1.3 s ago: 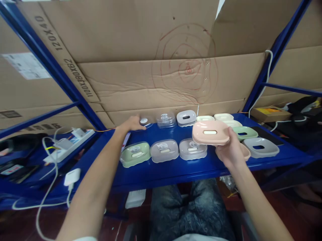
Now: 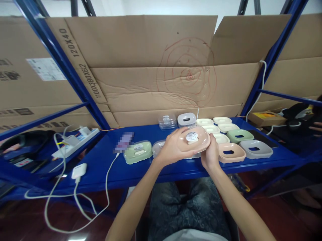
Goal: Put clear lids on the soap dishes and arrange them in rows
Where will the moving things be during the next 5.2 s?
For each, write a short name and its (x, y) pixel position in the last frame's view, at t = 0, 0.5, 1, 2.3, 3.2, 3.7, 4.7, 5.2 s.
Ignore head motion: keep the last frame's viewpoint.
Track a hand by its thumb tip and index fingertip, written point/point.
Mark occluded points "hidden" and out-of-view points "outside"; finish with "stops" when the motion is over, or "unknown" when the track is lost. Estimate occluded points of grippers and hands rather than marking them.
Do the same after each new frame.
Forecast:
pink soap dish with cream base: (194, 142) (192, 141) (186, 128) (183, 133) stops
clear lid with sticker: (193, 139) (192, 139) (186, 125) (184, 130) stops
green soap dish with clear lid: (138, 152) (138, 152) (138, 152) (138, 152) (138, 152) (142, 143) (144, 123) (144, 123)
gray soap dish with clear lid: (158, 149) (158, 149) (158, 149) (158, 149) (158, 149) (158, 149) (153, 152) (145, 144)
gray soap dish with clear lid: (192, 156) (192, 156) (192, 156) (192, 156) (192, 156) (192, 156) (189, 151) (165, 153)
left hand: (196, 153)/(191, 129) (194, 153)/(191, 129) (179, 121)/(176, 122) (181, 152)/(179, 136) (164, 142)/(164, 131) (142, 150)/(145, 143) (151, 159)/(152, 145) (143, 150)/(146, 140)
right hand: (210, 132)/(203, 132) (201, 132)/(196, 131) (190, 122)/(189, 122) (192, 153)/(189, 135) (203, 153)/(202, 131) (196, 158)/(193, 143) (185, 160)/(180, 145) (159, 167)/(154, 151)

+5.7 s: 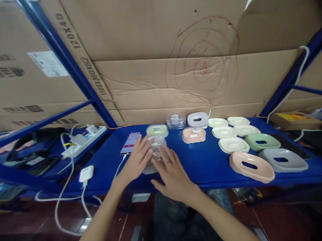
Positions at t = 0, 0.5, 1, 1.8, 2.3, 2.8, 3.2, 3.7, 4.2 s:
pink soap dish with cream base: (194, 136) (190, 142) (176, 138) (171, 138) stops
clear lid with sticker: (195, 133) (192, 139) (177, 134) (172, 134) stops
gray soap dish with clear lid: (157, 142) (153, 141) (153, 141) (148, 139) stops
gray soap dish with clear lid: (155, 161) (155, 158) (150, 156) (147, 154) (145, 155) stops
pink slotted soap dish: (252, 167) (252, 167) (252, 167) (252, 167) (247, 163) (216, 158) (203, 154) stops
left hand: (152, 152)/(156, 139) (160, 162)/(161, 147) (159, 160)/(159, 146) (157, 157)/(156, 144) (168, 158)/(168, 143) (211, 179)/(210, 143) (205, 171)/(204, 147) (204, 167)/(201, 143) (204, 165)/(202, 145)
right hand: (155, 177)/(154, 153) (189, 154)/(187, 140) (175, 148)/(172, 135) (172, 150)/(168, 135) (247, 175)/(245, 163) (219, 172)/(218, 164) (208, 160)/(203, 152) (222, 138)/(221, 132) (232, 154)/(230, 154)

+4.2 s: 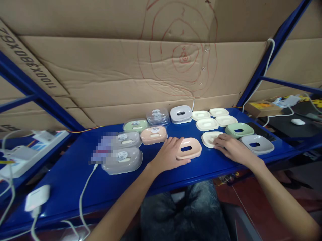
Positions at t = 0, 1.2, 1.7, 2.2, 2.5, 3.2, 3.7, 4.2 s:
pink slotted soap dish: (188, 149) (190, 148) (189, 142) (190, 142) (188, 143) (188, 147) stops
cream soap dish tray: (213, 139) (190, 148) (188, 142) (189, 142) (188, 144) (188, 147) (186, 146) (186, 145)
left hand: (190, 161)/(186, 141) (192, 160)/(189, 139) (192, 157)/(182, 129) (184, 142)/(179, 133) (182, 140)/(179, 134) (186, 147)/(185, 144) (180, 138)/(182, 139) (177, 135)/(183, 137)
right hand: (215, 146)/(213, 146) (198, 142)/(201, 149) (197, 138)/(198, 134) (198, 140)/(199, 135) (195, 142)/(197, 142) (194, 148)/(199, 150) (243, 142)/(247, 137) (187, 127)/(185, 122)

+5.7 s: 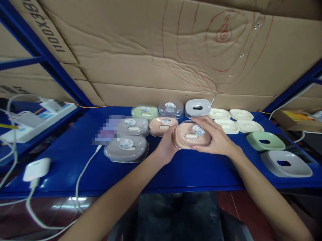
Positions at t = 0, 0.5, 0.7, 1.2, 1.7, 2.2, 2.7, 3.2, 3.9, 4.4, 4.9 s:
pink slotted soap dish: (192, 137) (189, 137) (189, 136) (193, 136) (198, 139) (187, 151) (170, 151) (163, 148) (168, 146) stops
cream soap dish tray: (191, 137) (188, 137) (188, 136) (192, 138) (195, 139) (183, 151) (168, 151) (162, 148) stops
clear lid with sticker: (194, 133) (190, 134) (191, 133) (194, 137) (198, 141) (184, 148) (169, 147) (163, 144) (166, 140) stops
cream soap dish tray: (227, 126) (227, 126) (227, 126) (227, 126) (227, 126) (227, 126) (227, 126) (227, 126) (223, 127) (217, 131) (218, 131)
left hand: (178, 124)/(187, 125) (177, 124)/(185, 125) (176, 123)/(185, 124) (196, 139)/(191, 130) (199, 144)/(192, 126) (179, 152)/(178, 136) (175, 163)/(177, 146) (175, 161)/(173, 139) (219, 149)/(212, 132) (215, 150)/(209, 132) (197, 117)/(199, 99)
right hand: (190, 147)/(188, 119) (187, 149)/(185, 121) (187, 150)/(185, 121) (203, 118)/(195, 121) (202, 120)/(201, 129) (187, 131)/(189, 142) (195, 125)/(190, 129) (190, 129)/(188, 132) (215, 133)/(219, 128) (212, 140)/(212, 128) (215, 140)/(213, 125)

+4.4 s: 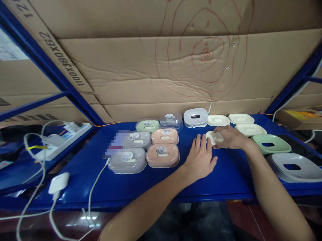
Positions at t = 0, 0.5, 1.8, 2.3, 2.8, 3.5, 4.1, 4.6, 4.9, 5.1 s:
cream soap dish tray: (217, 138) (218, 138) (203, 141) (199, 132) (201, 133) (198, 131) (171, 119) (160, 115) (155, 113) (154, 114)
gray slotted soap dish: (195, 116) (198, 117) (197, 126) (200, 131) (201, 133) (198, 131) (174, 118) (163, 114) (158, 113) (158, 114)
clear lid with sticker: (171, 118) (171, 118) (171, 118) (171, 118) (171, 118) (171, 118) (174, 121) (176, 123) (171, 121) (173, 119)
left hand: (216, 157)/(209, 139) (196, 126)/(197, 108) (204, 139)/(194, 119) (203, 147)/(202, 126) (203, 149)/(205, 132) (195, 130)/(193, 126) (161, 110)/(167, 109) (145, 110)/(154, 106) (141, 110)/(151, 105) (141, 110)/(151, 107)
right hand: (214, 147)/(213, 135) (217, 146)/(214, 131) (202, 138)/(204, 116) (209, 126)/(201, 120) (207, 133)/(205, 122) (204, 128)/(201, 123) (194, 128)/(192, 113) (176, 126)/(174, 113) (166, 125)/(166, 116) (170, 120)/(172, 113)

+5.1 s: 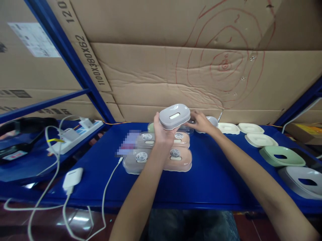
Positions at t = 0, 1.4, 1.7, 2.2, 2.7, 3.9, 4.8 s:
cream soap dish tray: (175, 116) (208, 139) (207, 139) (207, 139) (206, 139) (211, 136) (212, 137)
gray slotted soap dish: (175, 116) (210, 138) (209, 138) (208, 138) (208, 139) (212, 136) (212, 136)
clear lid with sticker: (187, 123) (212, 134) (211, 134) (211, 134) (210, 135) (215, 137) (216, 138)
right hand: (183, 124)/(184, 117) (210, 147)/(210, 128) (210, 148)/(209, 129) (209, 149)/(209, 130) (209, 150)/(208, 131) (224, 129)/(212, 124) (223, 132)/(220, 122)

